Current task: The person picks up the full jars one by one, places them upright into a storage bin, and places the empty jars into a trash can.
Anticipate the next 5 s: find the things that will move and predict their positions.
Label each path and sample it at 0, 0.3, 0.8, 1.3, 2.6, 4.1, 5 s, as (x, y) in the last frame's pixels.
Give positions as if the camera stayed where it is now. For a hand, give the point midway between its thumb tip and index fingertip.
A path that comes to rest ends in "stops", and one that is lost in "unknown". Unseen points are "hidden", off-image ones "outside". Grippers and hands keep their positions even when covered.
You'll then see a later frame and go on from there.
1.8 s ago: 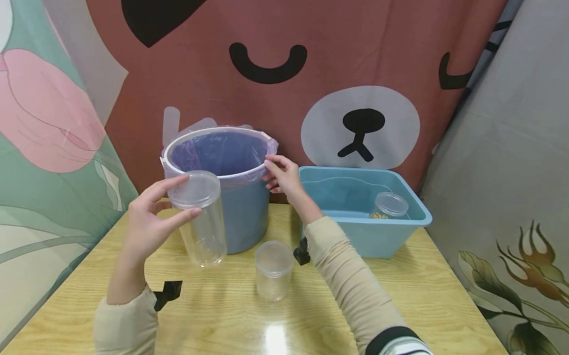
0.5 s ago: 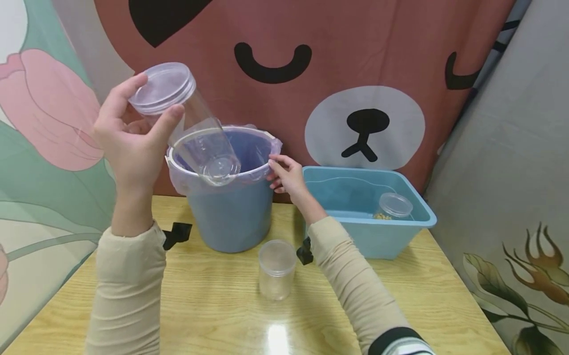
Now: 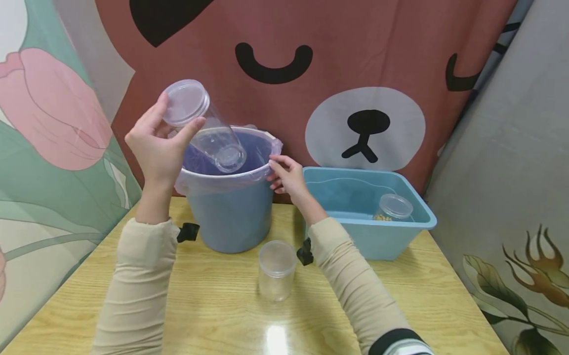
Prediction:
tall clear plastic jar with lid: (206, 127) (218, 137) (227, 148) (226, 148) hidden hidden hidden
left hand: (186, 105) (203, 119) (222, 139) (222, 139) (231, 153) (253, 228) (277, 261)

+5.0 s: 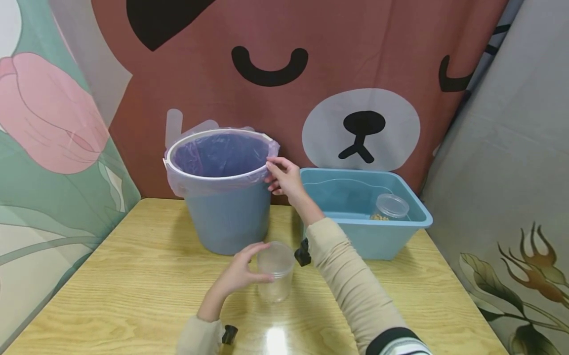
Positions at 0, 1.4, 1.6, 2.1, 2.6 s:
short clear plastic jar with lid: (275, 271) (265, 258) (262, 254) (248, 237) hidden
left hand: (275, 261) (265, 247) (263, 241) (247, 221) unknown

